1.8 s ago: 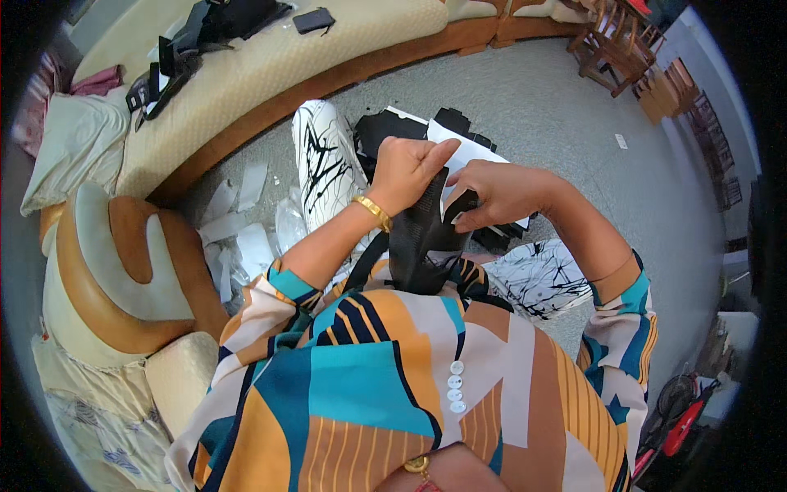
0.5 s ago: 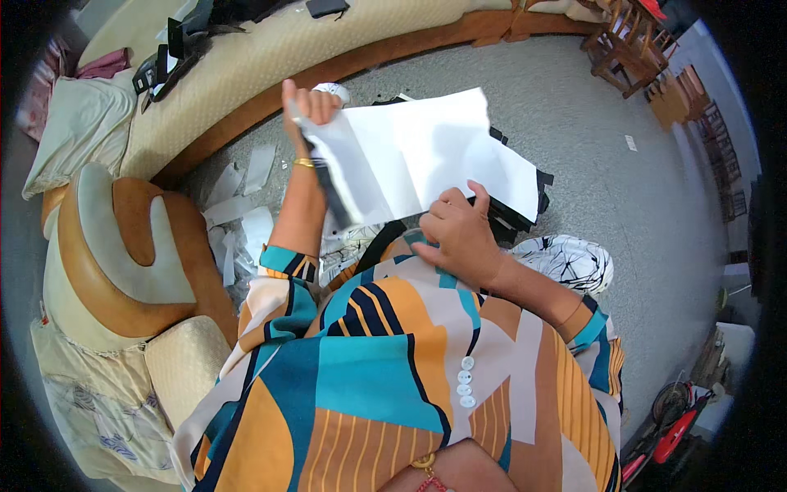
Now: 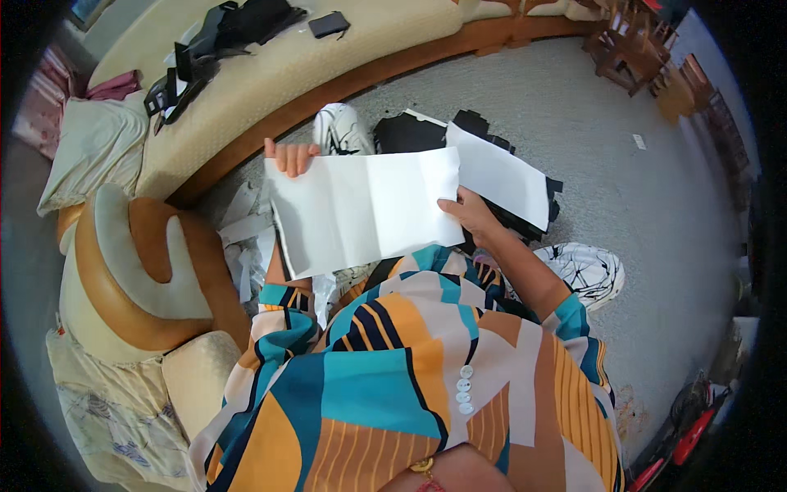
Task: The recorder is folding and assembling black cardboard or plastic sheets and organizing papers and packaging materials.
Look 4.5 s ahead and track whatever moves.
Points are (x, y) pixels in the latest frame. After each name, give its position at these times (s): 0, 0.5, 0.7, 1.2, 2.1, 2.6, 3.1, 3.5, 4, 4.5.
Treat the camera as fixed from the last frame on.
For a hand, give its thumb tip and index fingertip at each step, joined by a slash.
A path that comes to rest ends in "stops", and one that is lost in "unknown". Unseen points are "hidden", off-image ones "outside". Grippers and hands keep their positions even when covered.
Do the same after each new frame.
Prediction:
white cardboard sheet with black back: (366, 209) (379, 198) (380, 189) (390, 160) (444, 108) (424, 113) (440, 112) (454, 115) (460, 165) (490, 148)
left hand: (270, 140)/(281, 170) (293, 208)/(271, 183) (310, 223)/(277, 201) (278, 187)/(294, 185) (366, 183)/(434, 141) (384, 132)/(440, 123) (438, 159)/(426, 133) (401, 115)/(426, 116) (433, 133)/(463, 130) (450, 105)/(470, 110)
right hand: (443, 200)/(443, 195) (454, 198)/(448, 192) (457, 192)/(450, 184) (483, 163)/(475, 157) (578, 125)/(543, 96) (470, 151)/(443, 144) (547, 99)/(545, 94) (539, 94)/(528, 120) (459, 121)/(438, 135) (549, 53)/(516, 60)

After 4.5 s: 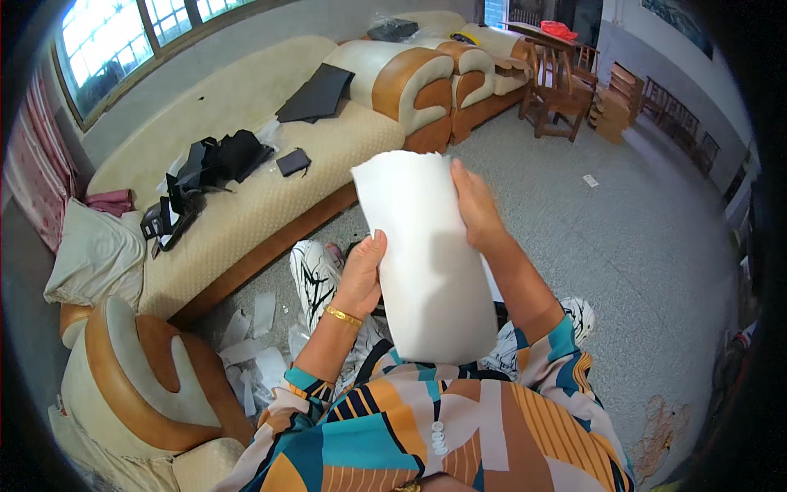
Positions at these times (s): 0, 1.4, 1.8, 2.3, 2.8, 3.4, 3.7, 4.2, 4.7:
white cardboard sheet with black back: (424, 256) (400, 244) (408, 236) (423, 241) (413, 272) (414, 266) (414, 269) (413, 278) (415, 277)
left hand: (385, 232)/(403, 230) (371, 250)/(393, 247) (373, 234)/(379, 231) (424, 254)/(427, 255) (397, 282)/(400, 290) (413, 268)/(401, 264) (426, 282)/(419, 254) unknown
right hand: (454, 162)/(433, 176) (439, 222)/(417, 233) (481, 231)/(469, 235) (482, 255)/(474, 258) (460, 296)/(460, 303) (457, 297)/(461, 308) (456, 298)/(463, 308) (456, 304)/(463, 314) (460, 307)/(469, 319)

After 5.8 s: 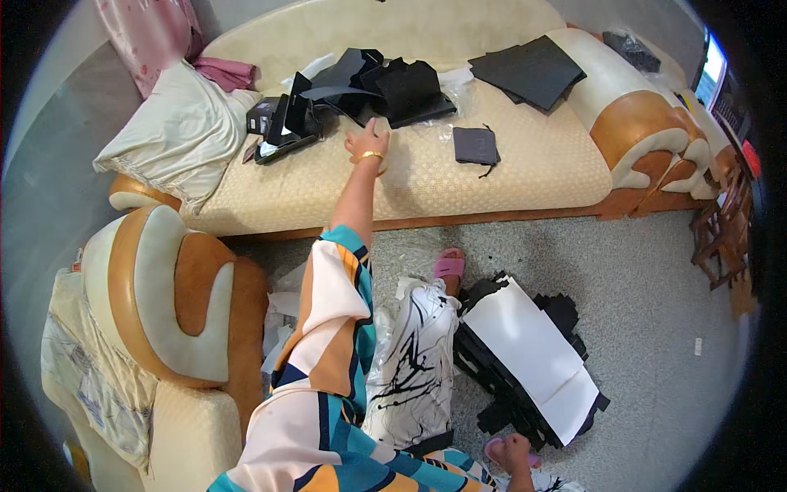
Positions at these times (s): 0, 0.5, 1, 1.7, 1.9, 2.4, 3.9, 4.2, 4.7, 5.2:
black cardboard box with long lid flap: (366, 84) (360, 87) (339, 103) (390, 188) (414, 394) (426, 423) (429, 398) (437, 408) (438, 424) (440, 427)
black folded cardboard insert: hidden hidden hidden hidden hidden (424, 441) (432, 420) (440, 430) (439, 445) (440, 448)
left hand: (386, 135)/(371, 122) (341, 129)/(330, 121) (280, 90)/(278, 77) (147, 261)/(153, 206) (219, 371)/(219, 342) (266, 381)/(282, 364) (388, 411)/(389, 392) (393, 415)/(394, 396) (398, 427)/(403, 410) (400, 429)/(404, 413)
right hand: (510, 436)/(509, 442) (502, 445)/(503, 446) (492, 450)/(496, 445) (509, 450)/(507, 443) (503, 450)/(498, 440) (505, 451)/(512, 443) (514, 452)/(516, 452) (512, 463)/(513, 463) (511, 465)/(512, 463) (520, 464)/(520, 461)

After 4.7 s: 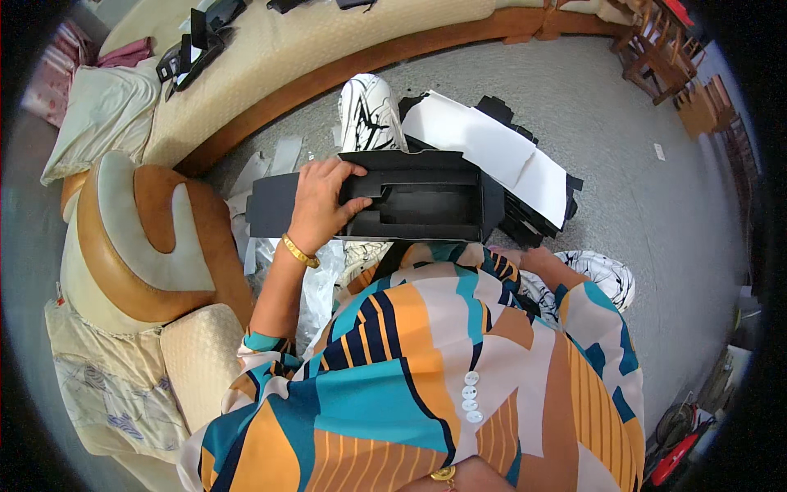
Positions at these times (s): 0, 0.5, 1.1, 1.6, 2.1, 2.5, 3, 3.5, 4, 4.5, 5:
black cardboard box with long lid flap: (408, 197) (413, 200) (417, 211) (414, 214) (413, 221) (416, 214) (401, 205) (425, 185) (452, 195) (425, 205) (353, 182)
black folded cardboard insert: (416, 205) (419, 209) (425, 211) (416, 219) (417, 224) (430, 231) (417, 229) (434, 225) (455, 208) (480, 185) (503, 170)
left hand: (367, 201)/(361, 173) (370, 203)/(364, 176) (377, 199)/(370, 185) (370, 185)/(366, 178) (379, 190)/(374, 185) (400, 188)/(393, 185) (382, 188)/(380, 182) (387, 202)/(383, 175) (423, 203)/(426, 152) (400, 205)/(399, 160) (312, 179)/(329, 157)
right hand: (520, 274)/(519, 273) (527, 270)/(526, 268) (504, 220)/(489, 215) (398, 240)/(384, 212) (397, 234)/(396, 224) (449, 233)/(443, 222) (434, 243)/(442, 227) (449, 236)/(455, 219) (473, 229)/(479, 203) (449, 234)/(447, 221) (555, 193)/(535, 193)

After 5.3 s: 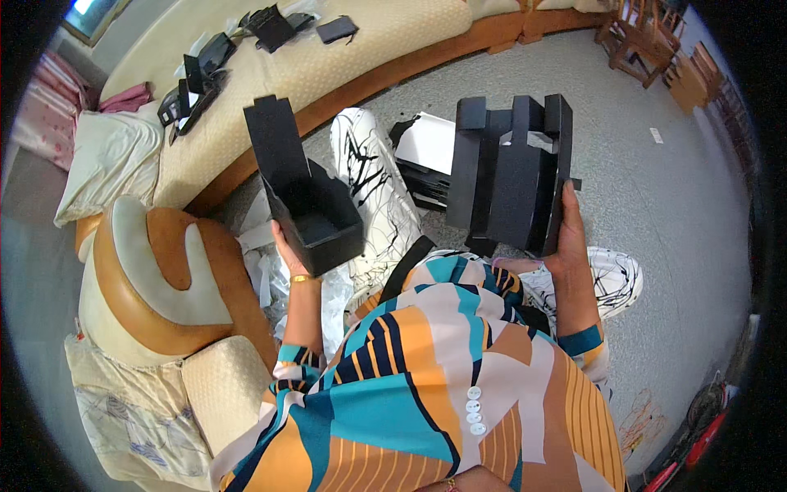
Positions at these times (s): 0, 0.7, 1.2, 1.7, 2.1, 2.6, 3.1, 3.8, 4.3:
black folded cardboard insert: (512, 175) (473, 199) (458, 195) (481, 194) (470, 184) (460, 184) (460, 195) (471, 200) (462, 188)
left hand: (277, 220)/(297, 202) (306, 207)/(301, 196) (445, 207)/(441, 192) (453, 193)/(445, 184) (433, 192)/(428, 175) (411, 192)/(399, 173) (377, 191)/(373, 157) (399, 171)/(397, 158) (355, 137)/(355, 137)
right hand: (571, 179)/(540, 177) (540, 221)/(503, 198) (519, 231)/(500, 194) (516, 226)/(512, 214) (523, 214)/(527, 202) (533, 192)/(526, 197) (533, 194)/(515, 196) (543, 187)/(540, 183) (560, 189)/(549, 180)

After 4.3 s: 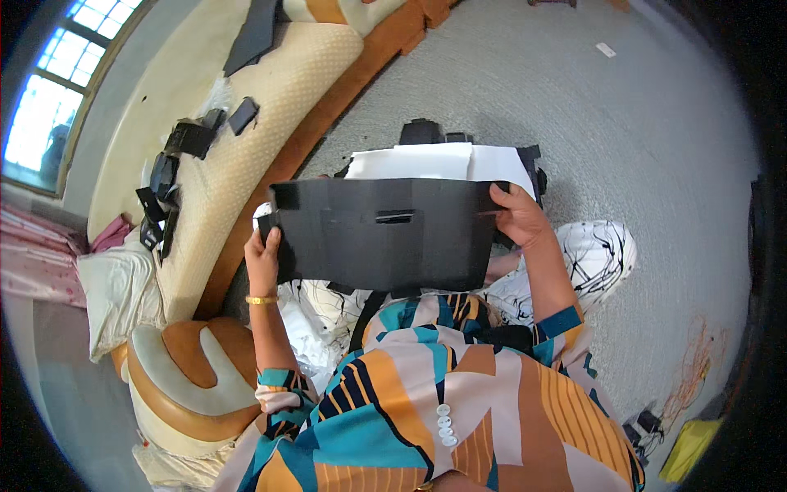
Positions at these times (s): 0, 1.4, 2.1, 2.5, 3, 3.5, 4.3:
black folded cardboard insert: (386, 234) (420, 242) (464, 194) (454, 201) (445, 192) (438, 218) (443, 223)
left hand: (278, 228)/(281, 225) (419, 197)/(405, 204) (409, 188)/(414, 196) (396, 177)/(411, 180) (418, 210)/(419, 209) (395, 174)/(412, 184) (392, 190)/(409, 196)
right hand: (493, 185)/(481, 178) (457, 218)/(451, 214) (514, 175)/(505, 166) (502, 176)/(481, 178) (479, 191)/(474, 183) (465, 199)/(462, 196) (467, 193)/(470, 185)

